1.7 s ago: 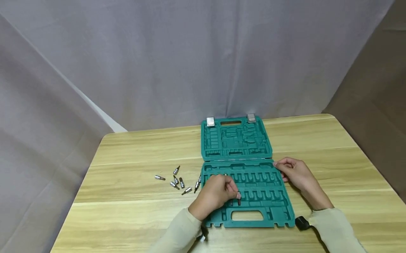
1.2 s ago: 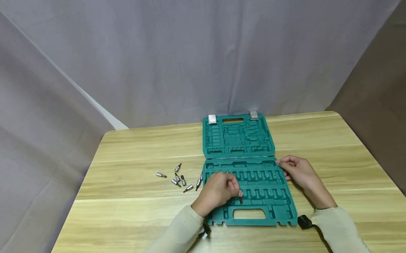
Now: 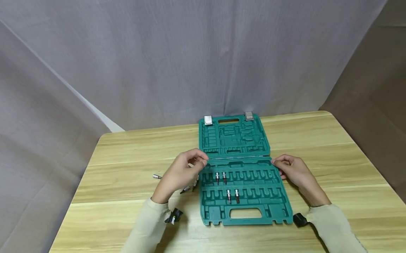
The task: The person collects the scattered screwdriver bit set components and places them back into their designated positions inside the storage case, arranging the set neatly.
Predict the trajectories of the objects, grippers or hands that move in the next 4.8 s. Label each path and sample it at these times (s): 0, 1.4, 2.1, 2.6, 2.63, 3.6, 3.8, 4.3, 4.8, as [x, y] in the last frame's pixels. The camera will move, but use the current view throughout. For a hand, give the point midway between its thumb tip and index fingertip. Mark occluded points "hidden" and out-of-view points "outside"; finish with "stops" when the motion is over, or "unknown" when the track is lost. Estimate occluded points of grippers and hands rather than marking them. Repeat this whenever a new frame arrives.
chrome bit socket with dark tip: [185, 190] [187, 187] hidden hidden hidden [193, 178] [194, 177] [199, 178] [204, 176]
left hand: [214, 161] [195, 188] [195, 185] [193, 182] [193, 181] [200, 178] [203, 177] [207, 175] [213, 171]

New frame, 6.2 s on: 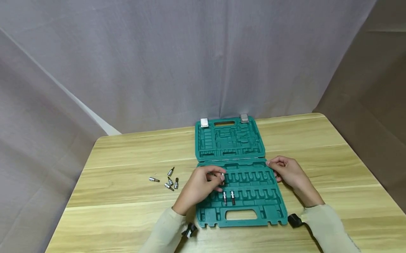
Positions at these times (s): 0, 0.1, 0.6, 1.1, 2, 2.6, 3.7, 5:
chrome bit socket with dark tip: [223, 178] [224, 177] [228, 175] [237, 170] [241, 179] stops
left hand: [231, 174] [232, 173] [236, 170] [245, 168] [248, 175] [246, 174] [230, 167] [185, 181]

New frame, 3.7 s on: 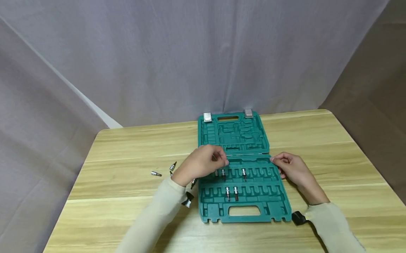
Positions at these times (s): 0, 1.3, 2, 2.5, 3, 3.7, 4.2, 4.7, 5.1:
chrome bit socket with thick dark tip: hidden [179, 176] [182, 183] [183, 182] [182, 178] [196, 174] [214, 175] [228, 182] [237, 187]
left hand: [234, 163] [188, 177] [185, 183] [187, 182] [190, 176] [204, 171] [223, 174] [236, 179] [244, 184]

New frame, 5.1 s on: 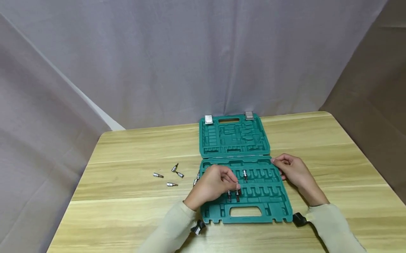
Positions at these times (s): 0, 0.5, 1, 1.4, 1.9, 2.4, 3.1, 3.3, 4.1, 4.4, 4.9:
chrome bit socket with thick dark tip: [238, 188] [250, 191] [254, 194] stops
left hand: [245, 185] [255, 186] [260, 189] [261, 189] [261, 188] [259, 189] [258, 189] [260, 189] [200, 176] [202, 179] [198, 182]

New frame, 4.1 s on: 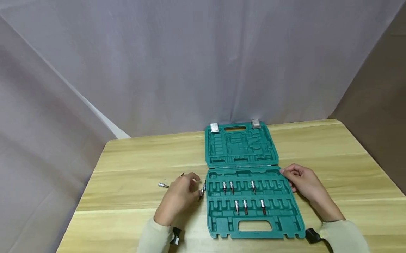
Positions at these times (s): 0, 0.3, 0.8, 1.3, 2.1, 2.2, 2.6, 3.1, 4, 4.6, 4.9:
chrome bit socket with dark tip: [202, 193] [202, 192] [198, 190] [202, 183] [219, 185] [218, 186] [219, 188] [229, 185] [255, 195] [265, 199] [271, 203]
left hand: [206, 186] [209, 189] [204, 192] [210, 181] [226, 180] [226, 180] [226, 182] [236, 181] [266, 188] [275, 198] [281, 202]

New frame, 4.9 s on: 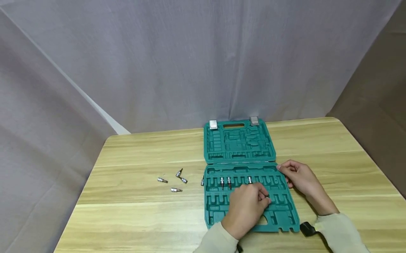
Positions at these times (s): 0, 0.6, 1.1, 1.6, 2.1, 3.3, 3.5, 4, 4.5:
left hand: [276, 197] [277, 196] [275, 196] [275, 194] [276, 194] [203, 170] [205, 178] [209, 181] [205, 173]

